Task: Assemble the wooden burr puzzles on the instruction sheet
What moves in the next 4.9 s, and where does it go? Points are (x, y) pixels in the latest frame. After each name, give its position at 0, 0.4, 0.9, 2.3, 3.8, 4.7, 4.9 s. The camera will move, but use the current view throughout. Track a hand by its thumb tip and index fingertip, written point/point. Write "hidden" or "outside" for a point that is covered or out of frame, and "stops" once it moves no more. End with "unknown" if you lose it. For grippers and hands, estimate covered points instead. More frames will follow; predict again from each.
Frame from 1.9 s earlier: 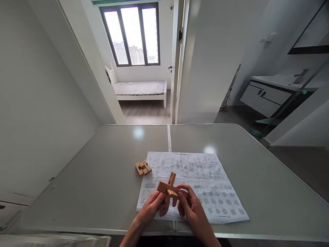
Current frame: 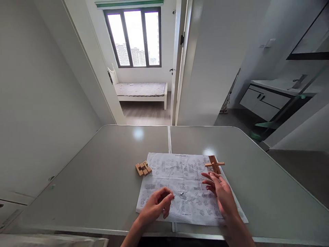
pale notched wooden block: (139, 169) (139, 169) (139, 169) (171, 187) (167, 185) (169, 192) (169, 191)
pale notched wooden block: (143, 168) (143, 168) (143, 168) (176, 185) (176, 183) stops
pale notched wooden block: (148, 167) (148, 167) (148, 167) (179, 185) (187, 184) (168, 189) (169, 188)
left hand: (172, 195)/(173, 201) (173, 195)/(171, 200) (152, 178)/(148, 172) (178, 196)/(180, 178) (172, 195)/(168, 177) (173, 206)/(172, 186) (168, 191)/(170, 182)
right hand: (210, 173)/(208, 173) (189, 187)/(188, 190) (189, 188)/(188, 192) (190, 189)/(187, 192) (191, 186)/(185, 183) (175, 190)/(171, 190) (175, 191)/(171, 190)

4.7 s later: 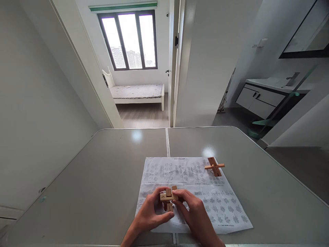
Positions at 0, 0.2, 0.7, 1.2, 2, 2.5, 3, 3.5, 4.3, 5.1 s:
pale notched wooden block: (169, 200) (169, 199) (167, 204) (169, 210) (172, 207) (171, 205) (156, 187) (167, 193) (172, 202) (172, 204)
pale notched wooden block: (175, 190) (175, 190) (175, 190) (175, 190) (175, 190) (175, 190) (175, 194) (174, 193) (174, 197) (172, 199)
pale notched wooden block: (168, 197) (168, 196) (170, 198) (170, 201) (168, 200) (167, 200) (155, 184) (165, 188) (170, 197) (169, 199)
left hand: (173, 215)/(171, 193) (167, 199)/(170, 188) (165, 196)/(170, 193) (166, 199)/(167, 201) (173, 219)/(173, 197) (172, 216)/(172, 197) (163, 192)/(155, 182) (168, 202)/(164, 183) (173, 213)/(171, 189) (174, 214)/(173, 192)
right hand: (174, 198)/(171, 198) (174, 199)/(171, 197) (171, 200)/(170, 201) (171, 198)/(175, 208) (175, 193)/(176, 208) (173, 192)/(174, 206) (175, 195)/(180, 194) (177, 198)/(179, 204) (178, 196)/(177, 198) (176, 201)/(173, 202)

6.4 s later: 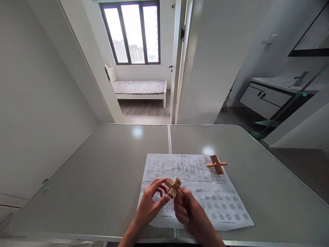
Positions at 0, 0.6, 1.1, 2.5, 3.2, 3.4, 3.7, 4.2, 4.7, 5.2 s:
pale notched wooden block: (173, 188) (210, 168) stops
pale notched wooden block: (174, 188) (210, 168) stops
pale notched wooden block: (173, 187) (210, 168) stops
left hand: (169, 195)/(170, 181) (166, 185)/(166, 185) (166, 188)/(167, 190) (168, 193)/(170, 196) stops
right hand: (182, 186)/(182, 205) (194, 184)/(191, 185) (183, 196)/(181, 200) (182, 197)/(180, 200) (183, 197)/(180, 200) (183, 197)/(180, 200) (183, 197)/(180, 200) (183, 197)/(180, 200) (183, 196)/(180, 199) (203, 187)/(201, 187)

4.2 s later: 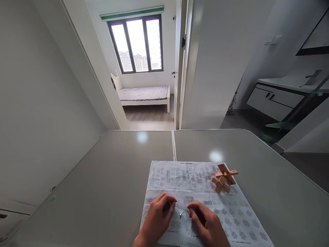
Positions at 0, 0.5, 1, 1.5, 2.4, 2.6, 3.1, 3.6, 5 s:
reddish wooden slat with notched slot: (227, 174) (227, 174) (227, 174) (226, 175) (231, 174) (197, 189) (179, 212) (178, 210) (179, 216)
reddish wooden slat with notched slot: (226, 174) (226, 174) (226, 174) (226, 175) (231, 173) (196, 189) (178, 212) (181, 209) (180, 215)
reddish wooden slat with closed slot: (227, 174) (227, 174) (227, 174) (226, 174) (231, 174) (198, 189) (180, 213) (181, 211) (181, 214)
left hand: (175, 203)/(177, 207) (174, 203)/(177, 207) (174, 204)/(176, 208) (174, 203)/(177, 207) (174, 203)/(177, 207) (175, 204)/(176, 202) (184, 241)/(180, 194) (184, 240)/(175, 190) (176, 231)/(180, 195)
right hand: (190, 209)/(187, 212) (190, 209)/(188, 212) (212, 200)/(209, 199) (225, 178)/(232, 179) (240, 179)/(240, 183) (208, 197)/(207, 196) (191, 211)/(188, 212) (189, 210)/(188, 211) (190, 213)/(190, 214)

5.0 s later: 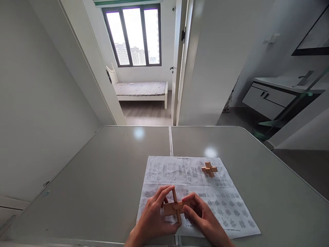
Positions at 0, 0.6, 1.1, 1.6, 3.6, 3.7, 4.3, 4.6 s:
reddish wooden slat with notched slot: (175, 208) (187, 190) (183, 193) stops
reddish wooden slat with notched slot: (176, 207) (175, 202) (173, 199) (171, 198) (182, 204) (183, 204) (174, 198) (173, 197)
reddish wooden slat with closed slot: (176, 206) (174, 201) (174, 200) (175, 204) hidden (196, 202) (193, 188) (188, 185)
left hand: (171, 222)/(175, 189) (171, 217)/(171, 185) (170, 214)/(170, 184) (172, 219)/(171, 186) (176, 203)/(174, 214) (174, 202)/(173, 211) (165, 191)/(165, 201) (162, 189)/(164, 194)
right hand: (185, 205)/(184, 206) (194, 193)/(194, 191) (187, 197)/(187, 193) (175, 216)/(171, 200) unknown

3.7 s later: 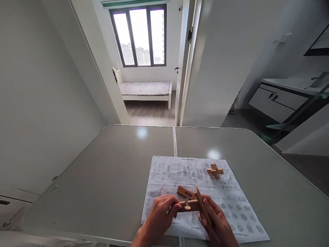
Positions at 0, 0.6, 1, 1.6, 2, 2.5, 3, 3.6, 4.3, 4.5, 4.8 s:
reddish wooden slat with notched slot: (186, 193) (186, 193) (186, 193) (179, 194) (156, 175) stops
reddish wooden slat with notched slot: (188, 205) (178, 199) (178, 197) (178, 202) (155, 182) stops
reddish wooden slat with closed slot: (202, 204) (198, 190) (193, 186) (179, 190) (155, 172) (146, 166) stops
pale notched wooden block: (215, 172) (215, 172) (215, 172) (215, 172) (215, 172) (215, 172) (214, 172) (189, 184) (179, 192) (181, 195) (179, 201)
pale notched wooden block: (215, 172) (215, 172) (215, 172) (215, 172) (215, 172) (215, 172) (214, 172) (189, 184) (179, 192) (181, 195) (179, 201)
pale notched wooden block: (215, 172) (215, 172) (215, 172) (215, 172) (215, 172) (215, 172) (214, 172) (189, 184) (179, 192) (181, 195) (179, 201)
left hand: (179, 203)/(177, 212) (169, 191)/(169, 202) (166, 189)/(168, 195) (179, 206)/(181, 186) (161, 186)/(164, 172) (170, 195)/(175, 194) (172, 198)/(177, 199) (174, 196)/(176, 191) (173, 196)/(175, 191) (174, 197)/(176, 193) (179, 215)/(181, 189)
right hand: (207, 207)/(203, 196) (201, 189)/(199, 188) (196, 186)/(192, 185) (188, 193)/(183, 189) (190, 195)/(186, 192) (199, 191)/(196, 191) (214, 175)/(212, 170) (187, 192)/(186, 198) (184, 198)/(182, 188) (185, 198)/(182, 194) (184, 203)/(181, 202)

